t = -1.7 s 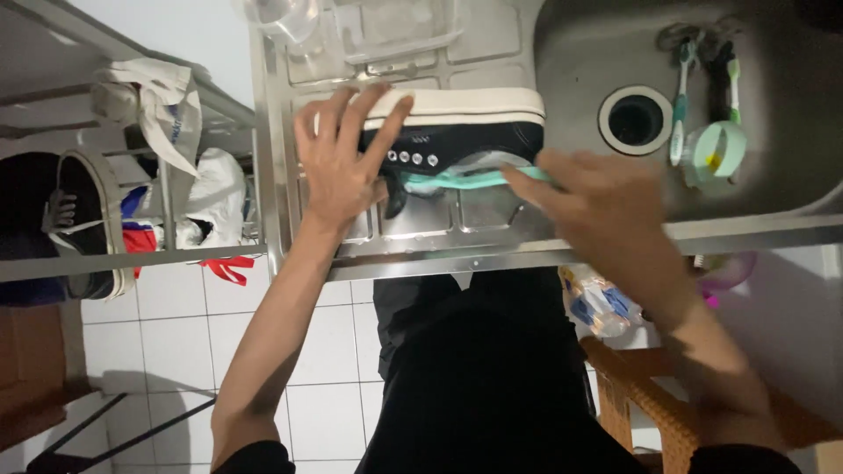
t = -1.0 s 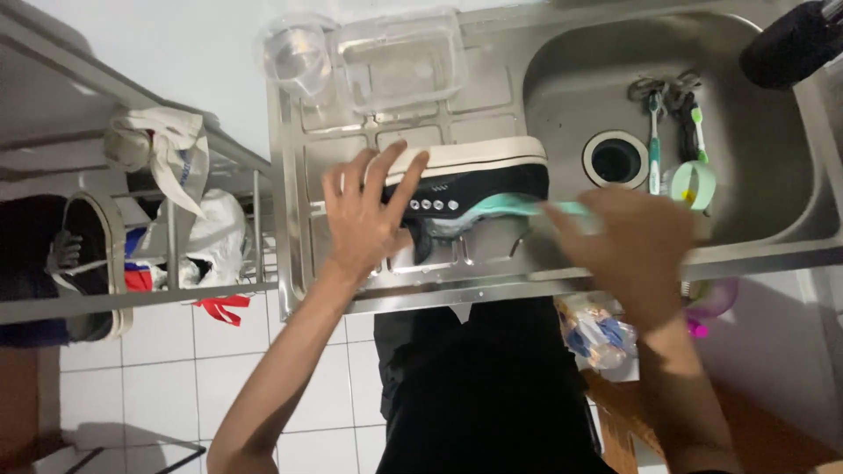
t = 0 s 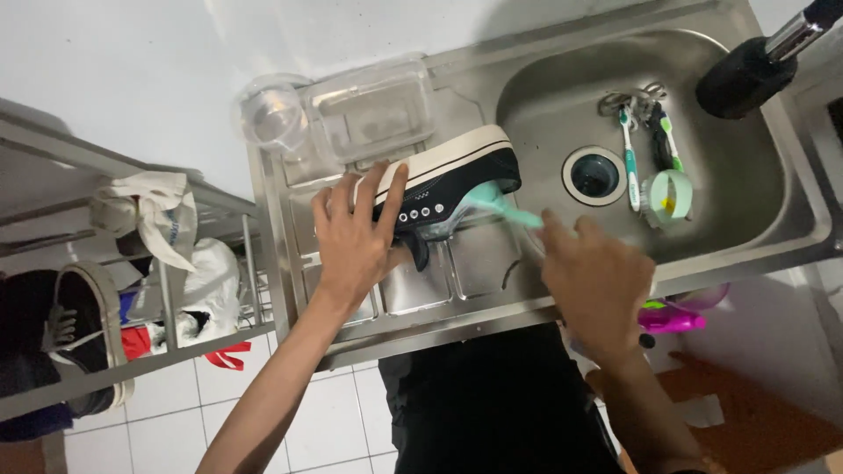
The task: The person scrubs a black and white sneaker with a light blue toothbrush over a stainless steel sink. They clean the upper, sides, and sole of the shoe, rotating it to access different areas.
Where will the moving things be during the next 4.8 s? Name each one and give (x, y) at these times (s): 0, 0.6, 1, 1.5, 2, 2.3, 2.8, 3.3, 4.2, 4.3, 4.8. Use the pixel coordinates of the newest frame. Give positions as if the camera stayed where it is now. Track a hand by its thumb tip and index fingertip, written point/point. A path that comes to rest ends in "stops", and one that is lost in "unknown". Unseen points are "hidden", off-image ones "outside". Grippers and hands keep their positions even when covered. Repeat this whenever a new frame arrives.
black and white laceless sneaker: (424, 187) (420, 184) (419, 189) (422, 193) (423, 196) (418, 189) (434, 219) (438, 224) (458, 222) (455, 220) (444, 225)
light blue long-handled brush: (553, 228) (517, 240) (519, 230) (513, 244) (536, 208) (514, 211) (517, 231) (576, 210) (630, 204) (609, 222) (528, 221)
left hand: (367, 219)/(410, 163) (374, 225)/(400, 162) (377, 232)/(401, 165) (391, 239)/(407, 165) (384, 247)/(408, 167) (368, 238)/(400, 158) (435, 273)/(409, 188) (440, 278)/(417, 185) (443, 287)/(437, 191) (446, 293)/(429, 189) (449, 280)/(425, 198)
right hand: (548, 239)/(545, 219) (495, 249)/(508, 234) (500, 251)/(519, 232) (484, 261)/(498, 240) (525, 191)/(549, 221) (500, 192)/(521, 217) (498, 225)/(517, 244) (563, 189)/(579, 224) (634, 165)/(625, 226) (529, 202)/(604, 238) (508, 239)/(504, 237)

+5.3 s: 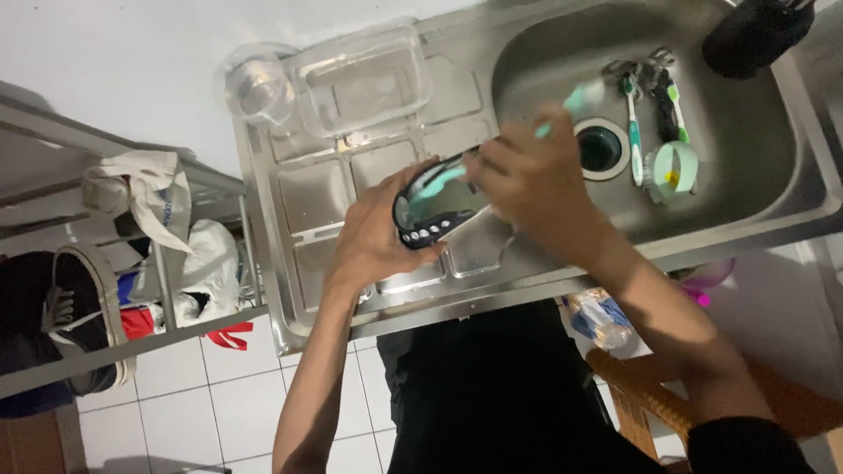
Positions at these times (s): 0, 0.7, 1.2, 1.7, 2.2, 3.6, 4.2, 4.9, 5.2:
black and white laceless sneaker: (428, 208) (421, 211) (424, 213) (437, 192) (440, 208) (426, 230) (429, 195) (372, 175) (385, 177)
light blue long-handled brush: (501, 151) (542, 194) (531, 205) (540, 243) (490, 267) (455, 277) (496, 273) (495, 250) (490, 235)
left hand: (444, 253)/(431, 163) (421, 231)/(407, 210) (427, 262)/(399, 183) (399, 213)/(422, 185) (373, 217)/(376, 166) (326, 201)/(386, 183) (318, 197)/(377, 167) (268, 200)/(340, 155) (279, 202)/(357, 172)
right hand: (457, 158)/(476, 168) (546, 203)/(537, 176) (540, 211)/(535, 194) (533, 248)/(525, 249) (484, 271)/(457, 259) (462, 309)/(428, 281) (488, 268)/(462, 256) (503, 252)/(484, 254) (496, 252)/(476, 245)

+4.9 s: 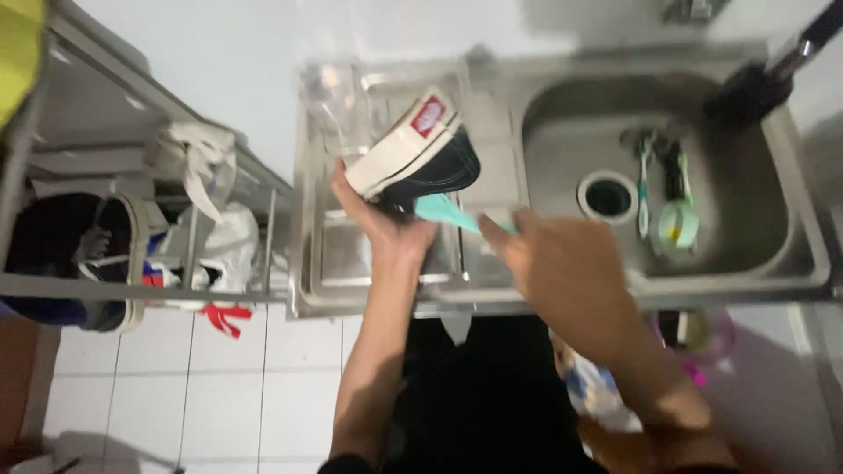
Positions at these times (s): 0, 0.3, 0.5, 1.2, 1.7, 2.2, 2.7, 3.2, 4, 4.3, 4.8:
black and white laceless sneaker: (415, 155) (425, 159) (420, 174) (407, 165) (403, 187) (399, 160) (407, 169) (413, 175) (412, 180) (413, 172) (398, 147)
light blue long-handled brush: (507, 234) (505, 226) (500, 234) (493, 228) (485, 242) (481, 226) (493, 239) (496, 239) (494, 241) (506, 242) (495, 223)
left hand: (332, 148)/(390, 140) (340, 151)/(399, 158) (346, 168)/(389, 142) (325, 169)/(381, 155) (317, 168)/(379, 153) (312, 160)/(372, 149) (322, 162)/(376, 155) (326, 159)/(378, 156) (320, 148)/(372, 146) (319, 155)/(377, 143) (309, 148)/(379, 137)
right hand: (514, 237)/(497, 237) (507, 241)/(491, 234) (498, 252)/(470, 217) (487, 234)/(453, 222) (476, 247)/(471, 256) (481, 230)/(454, 220) (491, 243)/(461, 230) (477, 237)/(459, 235) (474, 248)/(482, 280) (503, 242)/(480, 247) (485, 228)/(464, 223)

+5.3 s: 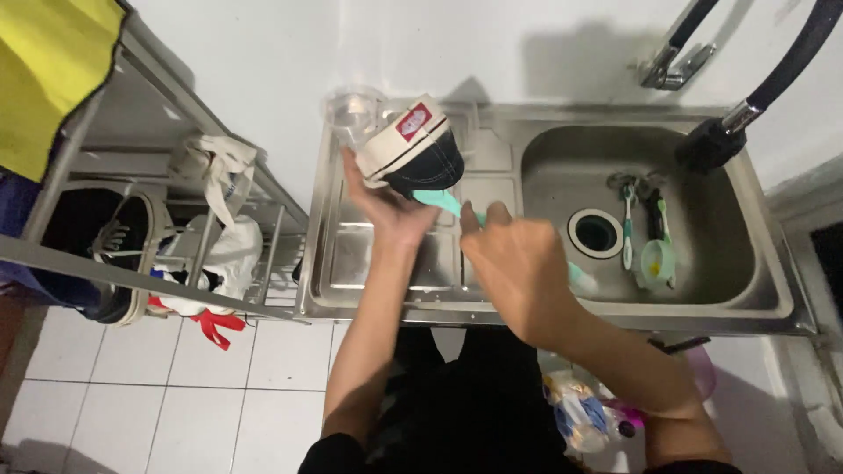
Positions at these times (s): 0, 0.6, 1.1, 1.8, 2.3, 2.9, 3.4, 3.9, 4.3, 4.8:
black and white laceless sneaker: (411, 149) (435, 153) (433, 152) (409, 144) (410, 141) (419, 154) (427, 142) (432, 147) (412, 148) (429, 159)
light blue long-handled brush: (495, 232) (496, 224) (492, 234) (478, 215) (474, 214) (490, 209) (510, 176) (486, 184) (495, 194) (485, 206)
left hand: (343, 144)/(400, 127) (348, 147)/(395, 141) (346, 126)/(399, 143) (323, 131)/(374, 131) (326, 145)/(370, 133) (323, 129)/(371, 125) (389, 140)/(399, 126) (407, 148)/(417, 129) (381, 147)/(392, 134) (402, 157)/(411, 150)
right hand: (496, 239)/(472, 219) (473, 230)/(478, 246) (488, 234)/(464, 222) (465, 223)/(465, 228) (474, 218)/(451, 204) (461, 217)/(451, 217) (508, 163)/(520, 197) (485, 175)/(493, 203) (496, 180)/(510, 212) (484, 194)/(490, 229)

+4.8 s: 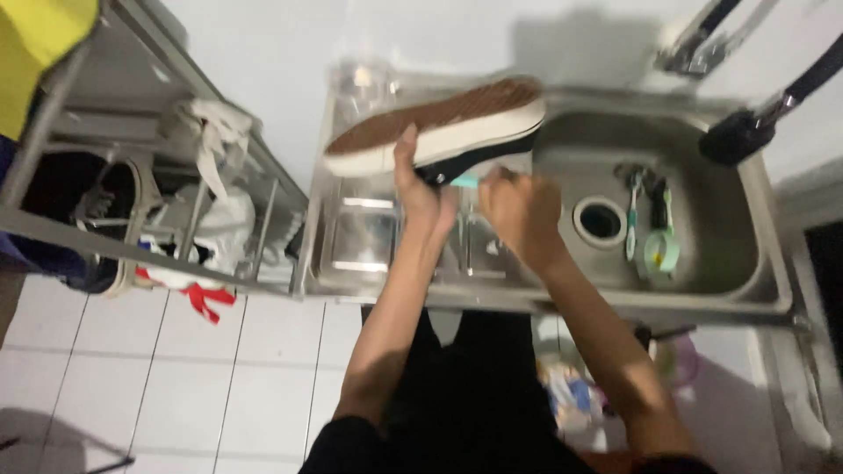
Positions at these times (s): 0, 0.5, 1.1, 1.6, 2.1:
black and white laceless sneaker: (441, 132) (433, 128) (424, 131) (393, 144) (446, 155)
light blue long-handled brush: (498, 186) (490, 186) (495, 195) (582, 202) (601, 188)
left hand: (414, 128)/(422, 121) (400, 128)/(407, 115) (378, 129)/(395, 117) (378, 122)/(372, 124) (440, 203)/(453, 103)
right hand: (498, 172)/(502, 209) (499, 180)/(504, 211) (510, 184)/(514, 220) (604, 180)/(618, 217) (626, 166)/(638, 202)

